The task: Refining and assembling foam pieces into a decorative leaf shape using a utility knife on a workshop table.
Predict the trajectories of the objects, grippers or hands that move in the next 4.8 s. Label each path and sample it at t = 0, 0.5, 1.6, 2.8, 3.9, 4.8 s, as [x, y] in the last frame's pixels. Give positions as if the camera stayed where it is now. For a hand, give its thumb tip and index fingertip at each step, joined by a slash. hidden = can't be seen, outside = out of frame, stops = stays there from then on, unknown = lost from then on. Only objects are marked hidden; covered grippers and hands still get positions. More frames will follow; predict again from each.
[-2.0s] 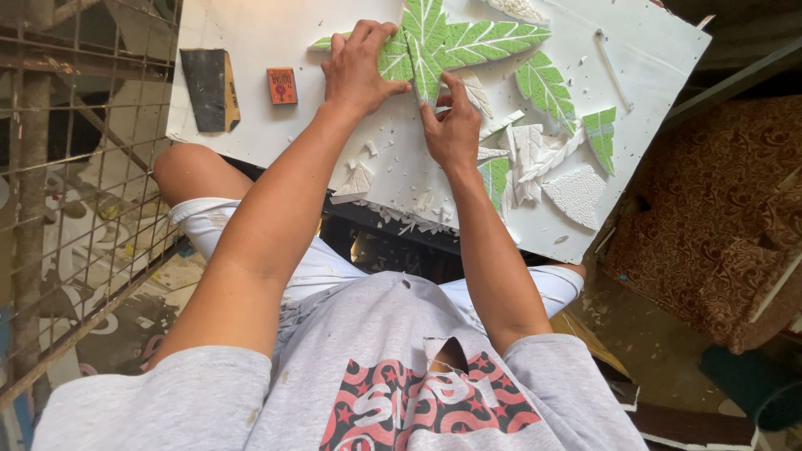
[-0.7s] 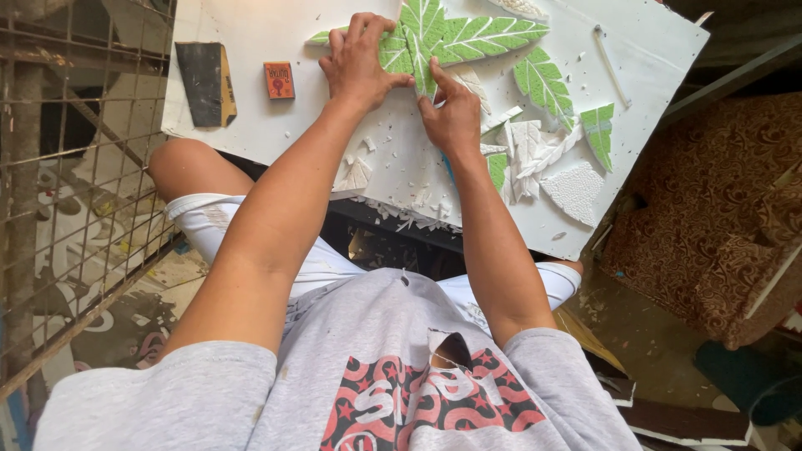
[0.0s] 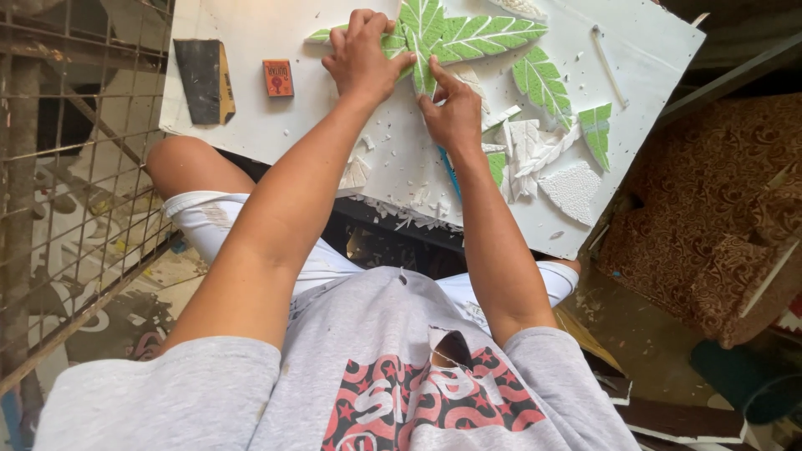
blue utility knife: [447, 164] [448, 153] [465, 166] [449, 117] stops
right hand: [420, 95]/[432, 56] [449, 165]/[451, 150] [465, 184]/[475, 175] [428, 114]/[437, 130] stops

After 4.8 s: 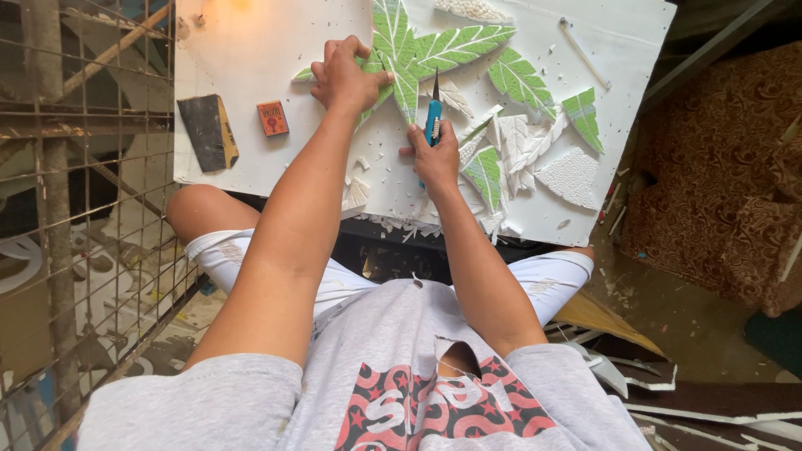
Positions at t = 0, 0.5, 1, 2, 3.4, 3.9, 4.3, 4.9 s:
green foam leaf piece with white veins: [406, 91] [407, 91] [406, 91] [408, 90] [421, 85] [405, 74] [410, 86] [426, 124]
blue utility knife: [432, 123] [444, 135] [446, 165] [435, 110] [451, 118] [439, 145] [455, 123] [488, 99]
left hand: [392, 75]/[369, 60] [393, 73]/[370, 60] [392, 73]/[370, 59] [392, 72]/[370, 57] [423, 112]/[419, 103] [410, 99]/[406, 92] [426, 115]/[416, 106] [418, 136]/[416, 121]
right hand: [412, 124]/[424, 136] [424, 133]/[434, 148] [437, 175]/[447, 162] [419, 117]/[432, 116] [432, 122]/[446, 115] [434, 154]/[441, 138] [436, 128]/[447, 120] [472, 111]/[483, 92]

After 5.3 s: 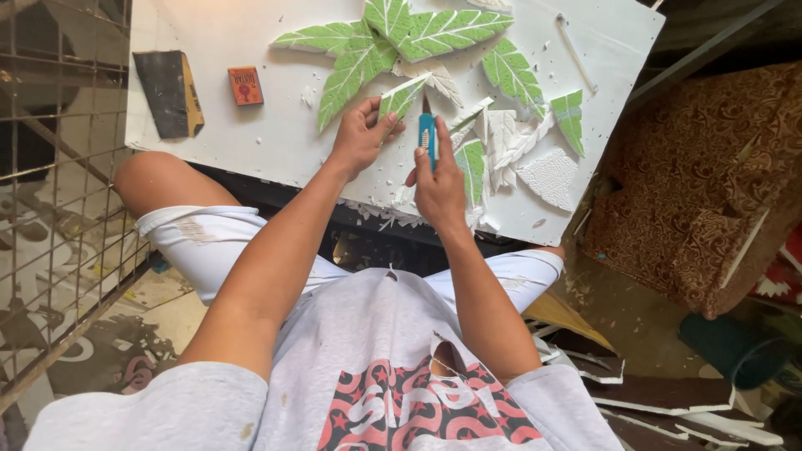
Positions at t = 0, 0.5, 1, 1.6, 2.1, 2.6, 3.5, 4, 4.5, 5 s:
blue utility knife: [427, 139] [410, 137] [409, 137] [406, 138] [406, 135] [405, 137] [400, 149] [397, 153] [408, 165] [406, 143]
right hand: [423, 149]/[440, 120] [403, 151]/[419, 117] [400, 148]/[419, 112] [401, 151]/[418, 113] [401, 147]/[420, 111] [398, 149]/[416, 114] [393, 162]/[414, 128] [389, 167]/[412, 132] [402, 180]/[423, 142] [399, 158]/[416, 124]

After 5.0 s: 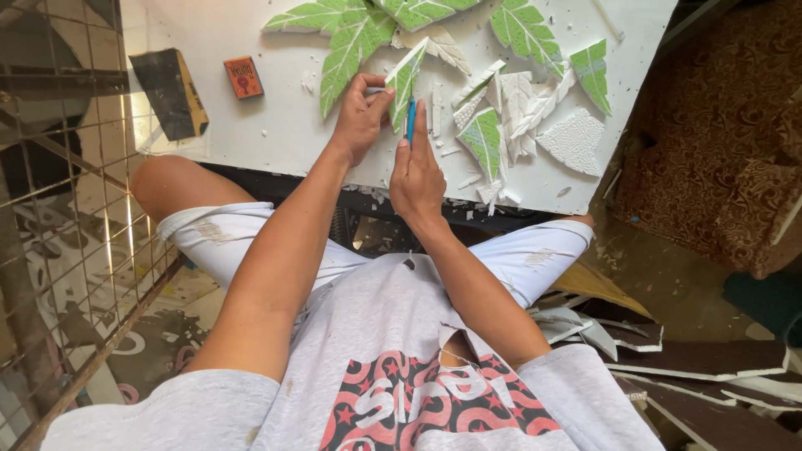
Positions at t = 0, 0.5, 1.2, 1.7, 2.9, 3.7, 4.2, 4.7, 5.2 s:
blue utility knife: [411, 124] [405, 118] [404, 117] [404, 112] [421, 124] [414, 108] [414, 135] [432, 150] [418, 138]
left hand: [393, 89]/[387, 86] [397, 92]/[387, 91] [398, 93]/[388, 92] [397, 89]/[386, 91] [396, 92]/[388, 91] [395, 91]/[387, 89] [397, 92]/[389, 90] [396, 87]/[394, 79] [392, 89]/[393, 65]
right hand: [405, 141]/[420, 102] [401, 140]/[413, 101] [398, 139]/[412, 99] [397, 137]/[413, 97] [418, 145]/[434, 109] [414, 131]/[425, 93] [412, 158]/[424, 120] [432, 164]/[439, 134] [417, 150]/[424, 121]

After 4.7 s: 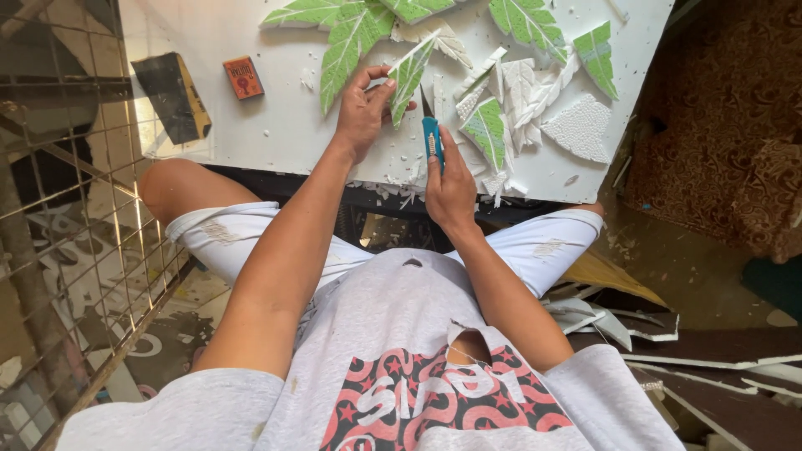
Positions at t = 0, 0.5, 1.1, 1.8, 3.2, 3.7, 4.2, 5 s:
green foam leaf piece with white veins: [410, 73] [412, 68] [398, 76] [435, 62] [387, 29] [387, 37] stops
blue utility knife: [432, 143] [417, 130] [425, 145] stops
left hand: [395, 81]/[393, 73] [390, 84]/[390, 59] [378, 92]/[376, 65] [377, 54]/outside [372, 50]/outside [375, 50]/outside [378, 47]/outside [370, 23]/outside
right hand: [434, 158]/[440, 127] [418, 144]/[424, 114] [426, 107]/[450, 62] [444, 93]/[458, 81] [391, 55]/[407, 50] [397, 35]/[400, 23] [395, 36]/outside [395, 36]/outside

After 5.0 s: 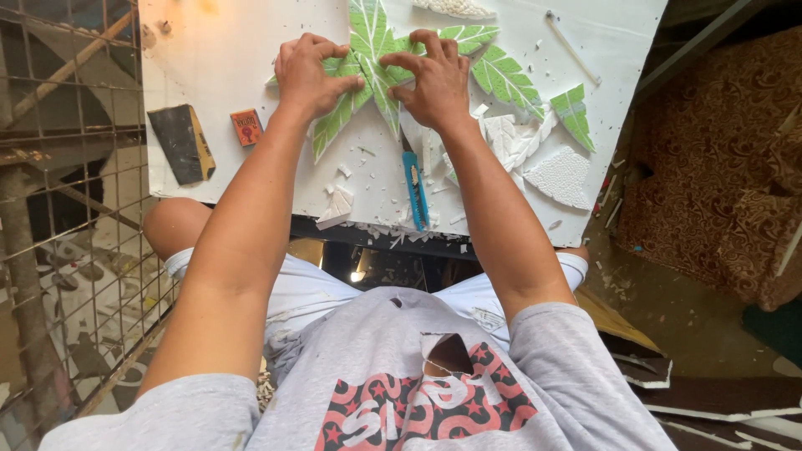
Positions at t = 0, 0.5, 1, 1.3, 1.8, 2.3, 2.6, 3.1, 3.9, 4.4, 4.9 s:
left hand: [367, 79]/[347, 51] [366, 80]/[348, 54] [367, 80]/[349, 55] [368, 81]/[348, 55] [371, 87]/[371, 70] [366, 80]/[368, 81] stops
right hand: [389, 92]/[382, 61] [390, 91]/[383, 65] [391, 92]/[383, 65] [389, 91]/[383, 64] [388, 92]/[384, 64] [413, 95]/[414, 69] [596, 159]/[594, 150] [607, 115]/[600, 125] [561, 108]/[573, 107] stops

